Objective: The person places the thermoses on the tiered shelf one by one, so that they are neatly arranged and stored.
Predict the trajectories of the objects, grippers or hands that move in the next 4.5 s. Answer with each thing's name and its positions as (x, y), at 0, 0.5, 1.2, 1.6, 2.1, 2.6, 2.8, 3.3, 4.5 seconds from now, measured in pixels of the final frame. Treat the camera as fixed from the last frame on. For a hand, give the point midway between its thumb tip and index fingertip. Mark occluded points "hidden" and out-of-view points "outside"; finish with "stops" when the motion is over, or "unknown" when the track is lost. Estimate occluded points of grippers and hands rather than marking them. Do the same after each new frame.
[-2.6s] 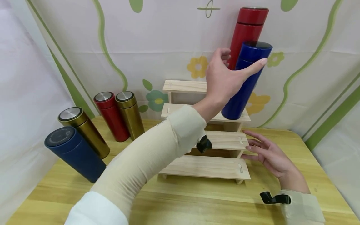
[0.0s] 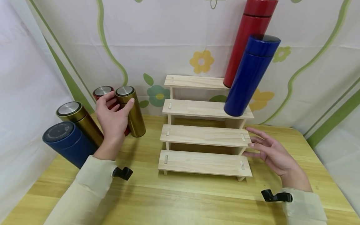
gold thermos: (132, 112) (133, 112) (133, 115) (134, 116) (135, 117) (136, 119) (137, 119) (137, 119) (134, 112)
left hand: (122, 95) (125, 94) (127, 100) (125, 97) (131, 101) (135, 102) (137, 103) (140, 104) (128, 85)

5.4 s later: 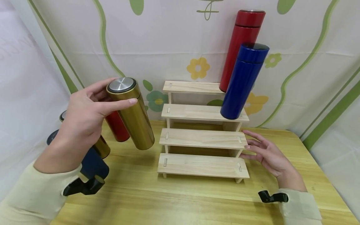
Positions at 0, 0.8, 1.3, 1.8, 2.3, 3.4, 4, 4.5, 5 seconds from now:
gold thermos: (134, 115) (139, 120) (142, 124) (149, 121) (169, 117) (208, 118) (224, 114) (231, 114) (236, 113)
left hand: (126, 90) (133, 94) (136, 98) (144, 93) (168, 89) (217, 91) (236, 89) (242, 90) (247, 90)

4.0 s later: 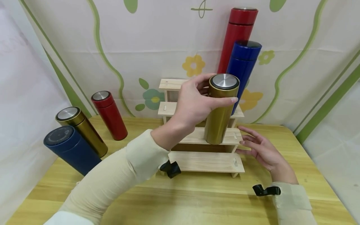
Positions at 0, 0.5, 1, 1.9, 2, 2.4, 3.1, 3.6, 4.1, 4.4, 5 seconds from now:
gold thermos: (219, 111) (226, 111) (231, 110) (234, 110) (234, 110) (238, 109) stops
left hand: (230, 87) (235, 88) (240, 87) (242, 87) (243, 88) (249, 88) (248, 90) (231, 90) (191, 115) (165, 117) (118, 102)

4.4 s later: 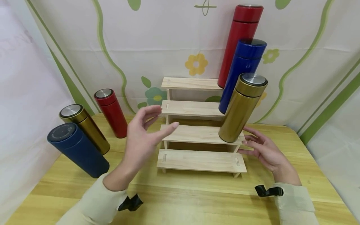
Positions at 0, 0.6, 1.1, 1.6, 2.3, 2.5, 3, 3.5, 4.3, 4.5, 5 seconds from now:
red thermos: (113, 114) (113, 114) (113, 114) (113, 114) (114, 113) (115, 113) (121, 114) stops
left hand: (167, 116) (120, 100) (109, 99) (107, 97) (105, 97) (107, 97) (119, 98) (127, 103) (124, 103) (124, 102) (127, 104)

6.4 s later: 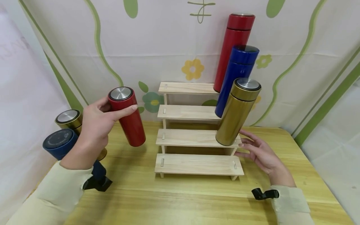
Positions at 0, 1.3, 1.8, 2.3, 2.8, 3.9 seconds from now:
red thermos: (129, 118) (140, 111) (142, 106) (154, 96) (157, 84) (171, 57)
left hand: (126, 97) (140, 87) (143, 83) (155, 71) (158, 58) (176, 27)

